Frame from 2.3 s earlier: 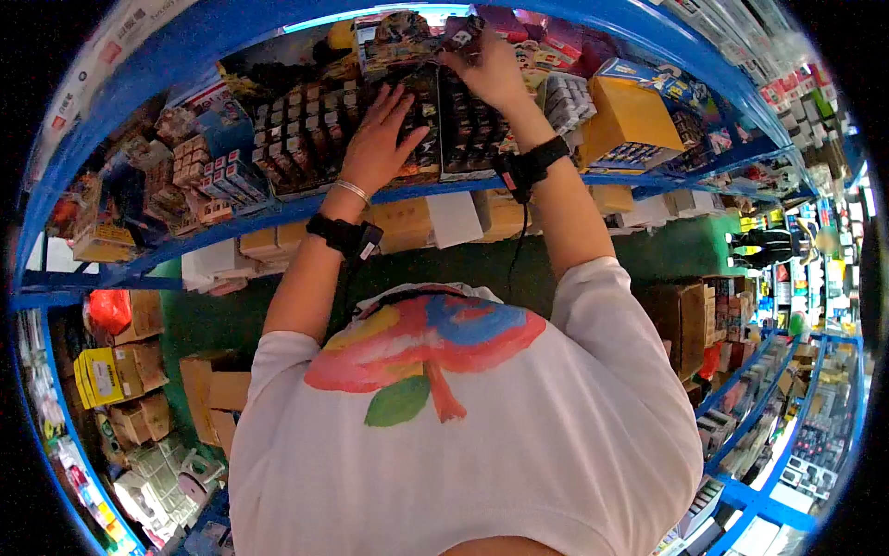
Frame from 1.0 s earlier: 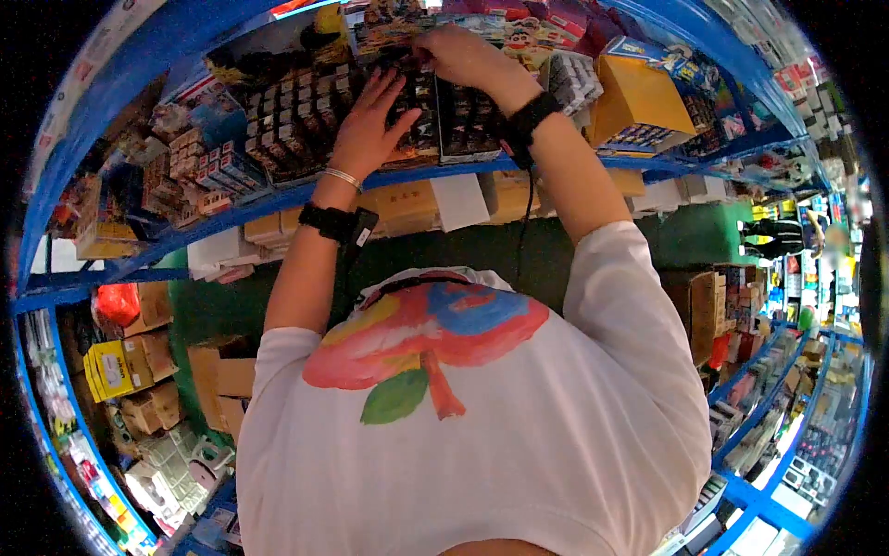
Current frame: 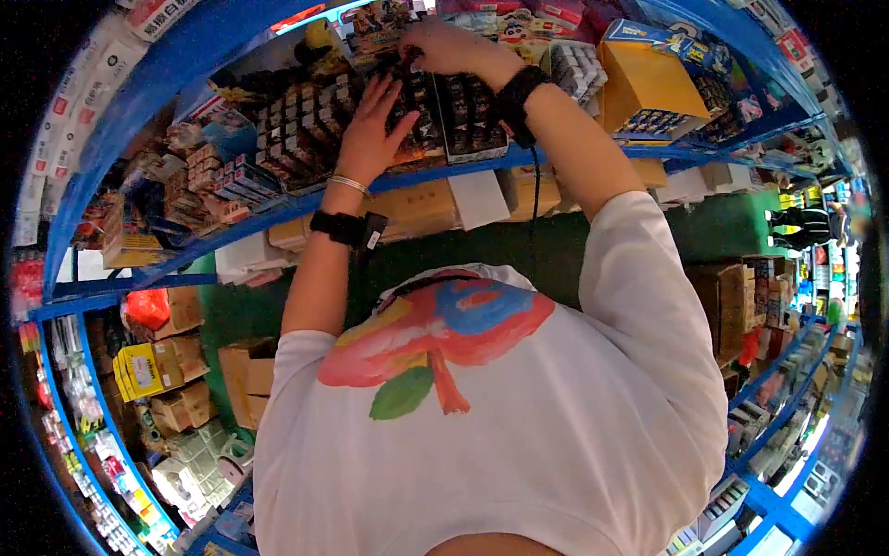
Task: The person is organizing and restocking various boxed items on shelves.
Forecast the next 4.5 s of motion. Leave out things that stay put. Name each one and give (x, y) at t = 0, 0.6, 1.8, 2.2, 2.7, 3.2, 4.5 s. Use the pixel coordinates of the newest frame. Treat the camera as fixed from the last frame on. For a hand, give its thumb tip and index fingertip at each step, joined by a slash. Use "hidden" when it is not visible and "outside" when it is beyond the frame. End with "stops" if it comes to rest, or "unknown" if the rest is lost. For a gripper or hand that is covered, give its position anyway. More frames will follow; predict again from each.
left hand: (416, 117)/(399, 82) (419, 114)/(402, 80) (417, 116)/(397, 80) (392, 118)/(363, 87) (400, 130)/(387, 102) (398, 129)/(385, 101) (369, 122)/(359, 94)
right hand: (414, 61)/(404, 50) (411, 61)/(393, 45) (407, 58)/(396, 43) (409, 63)/(395, 43) (410, 65)/(407, 39) (414, 64)/(410, 43) (440, 53)/(419, 35)

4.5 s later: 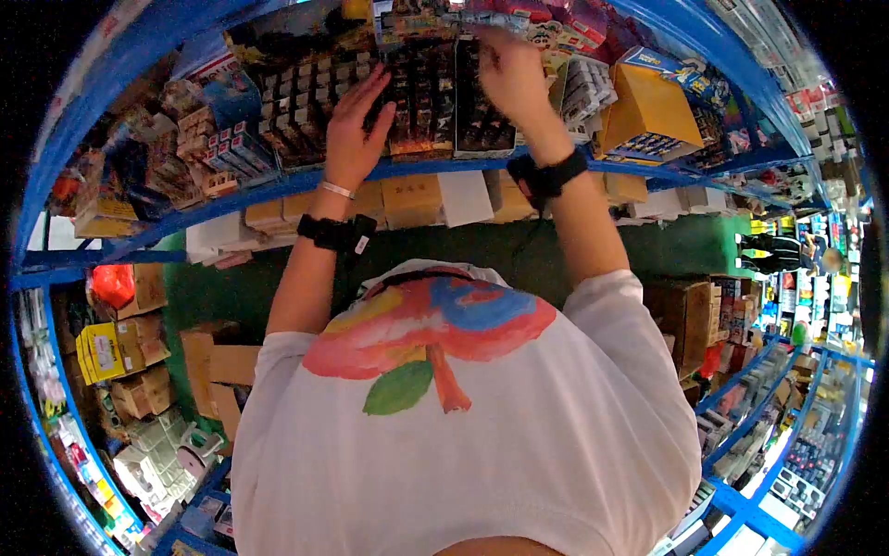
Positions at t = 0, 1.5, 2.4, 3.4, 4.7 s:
left hand: (395, 105)/(388, 74) (295, 151)/(291, 116) (254, 135)/(258, 106) (326, 119)/(329, 79) (329, 120)/(335, 82)
right hand: (480, 48)/(462, 27) (357, 56)/(375, 44) (331, 121)/(328, 106) (357, 52)/(367, 38) (344, 48)/(357, 42)

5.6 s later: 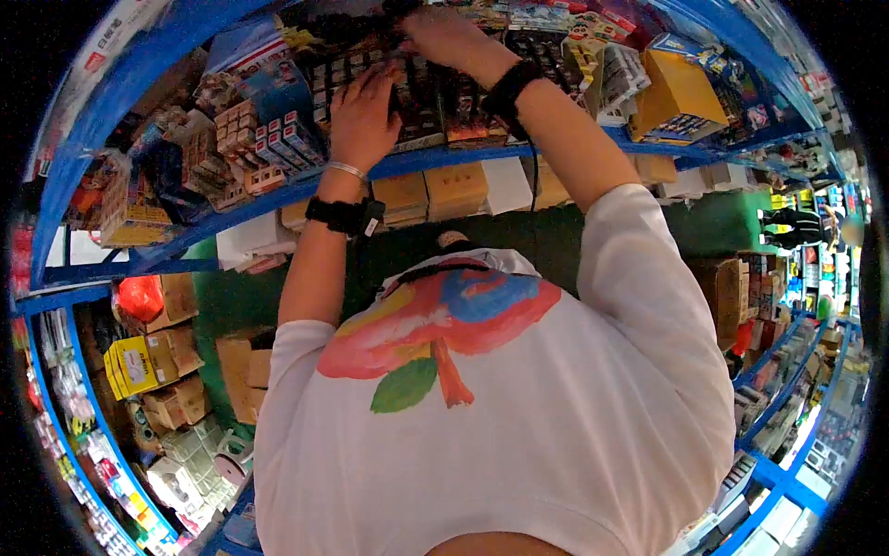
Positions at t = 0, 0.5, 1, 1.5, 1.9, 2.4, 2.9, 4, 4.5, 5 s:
slim brown and black pen box: hidden hidden hidden hidden hidden hidden hidden (416, 82) (405, 96) (384, 111)
left hand: (389, 110)/(393, 65) (391, 113)/(393, 67) (390, 112)/(395, 71) (391, 110)/(393, 71) (387, 111)/(389, 74) (389, 108)/(395, 70) (310, 121)/(319, 93) (338, 131)/(345, 103) (337, 134)/(346, 107) (342, 138)/(344, 105)
right hand: (417, 38)/(417, 35) (406, 46)/(402, 33) (404, 39)/(397, 32) (412, 40)/(395, 31) (401, 51)/(370, 33) (410, 57)/(388, 47) (423, 68)/(413, 47) (435, 58)/(441, 33) (420, 83)/(415, 61) (405, 116)/(374, 88)

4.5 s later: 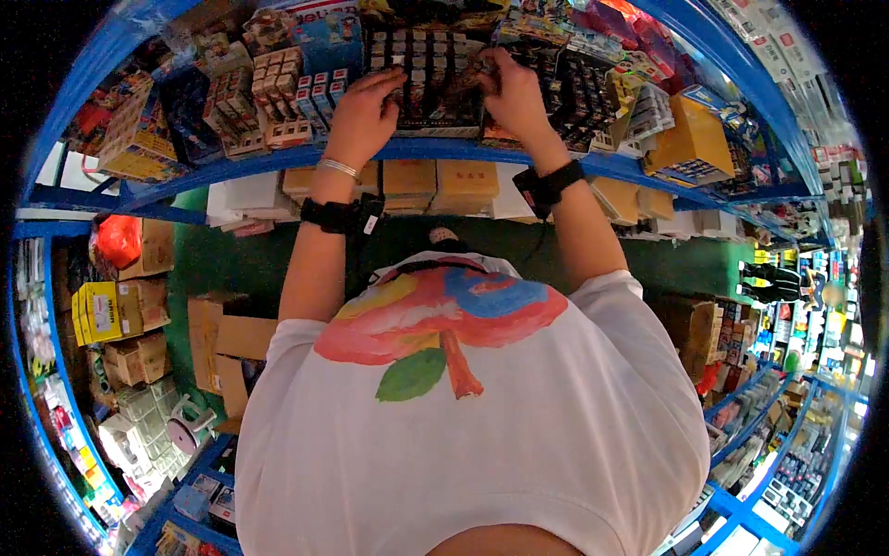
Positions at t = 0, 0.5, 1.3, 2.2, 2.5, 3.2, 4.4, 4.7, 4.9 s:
slim brown and black pen box: (464, 83) (435, 93) hidden hidden hidden hidden hidden hidden hidden
slim blue pen box: hidden hidden hidden hidden hidden hidden (214, 107) (199, 113) (189, 110)
left hand: (388, 101)/(403, 78) (392, 106)/(403, 75) (323, 169)/(303, 139) (220, 170)/(220, 147) (196, 178)/(196, 157) (171, 145)/(150, 111) (178, 142)/(164, 104) (179, 145)/(169, 105) (180, 143)/(172, 103)
right hand: (481, 75)/(483, 53) (453, 102)/(432, 68) (409, 127)/(401, 111) (235, 134)/(233, 117) (212, 125)/(200, 107) (183, 129)/(173, 107) (226, 84)/(228, 65) (205, 97)/(200, 80) (193, 101)/(183, 86)

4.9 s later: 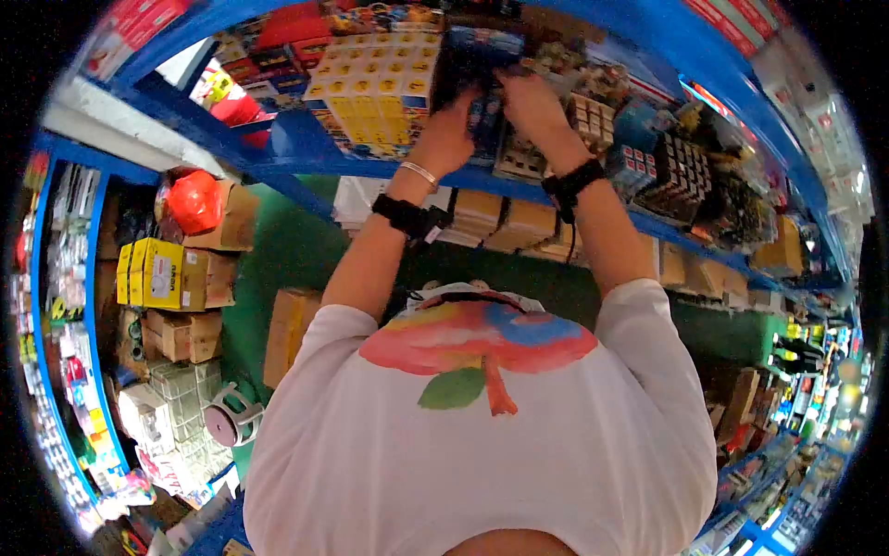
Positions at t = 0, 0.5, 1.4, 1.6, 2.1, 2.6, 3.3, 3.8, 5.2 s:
left hand: (463, 131)/(476, 81) (465, 138)/(474, 84) (466, 139)/(479, 88) (464, 141)/(477, 90) (513, 146)/(529, 105) (503, 127)/(508, 90) (579, 187)/(594, 166) (607, 210)/(622, 191) (631, 174)/(638, 157)
right hand: (506, 98)/(493, 71) (500, 94)/(508, 69) (509, 108)/(517, 73) (594, 147)/(598, 135) (599, 237)/(597, 227) (790, 412)/(805, 355) (813, 485)/(812, 477) unknown

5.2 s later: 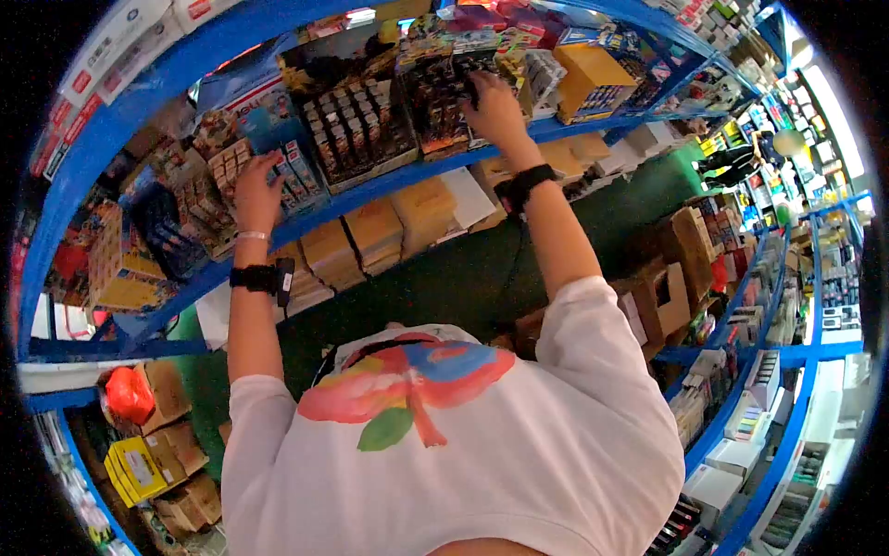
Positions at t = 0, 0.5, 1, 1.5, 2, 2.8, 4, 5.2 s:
left hand: (281, 174)/(278, 154) (280, 175)/(277, 154) (279, 170)/(273, 153) (287, 168)/(278, 154) (276, 159)/(257, 148) (581, 81)/(559, 71) (747, 55)/(756, 41) (738, 31)/(738, 12)
right hand: (464, 99)/(474, 79) (448, 106)/(458, 94) (449, 107)/(458, 94) (536, 103)/(557, 87) (534, 86)/(555, 67) (572, 117)/(584, 78) (770, 66)/(769, 58) (745, 43)/(748, 34)

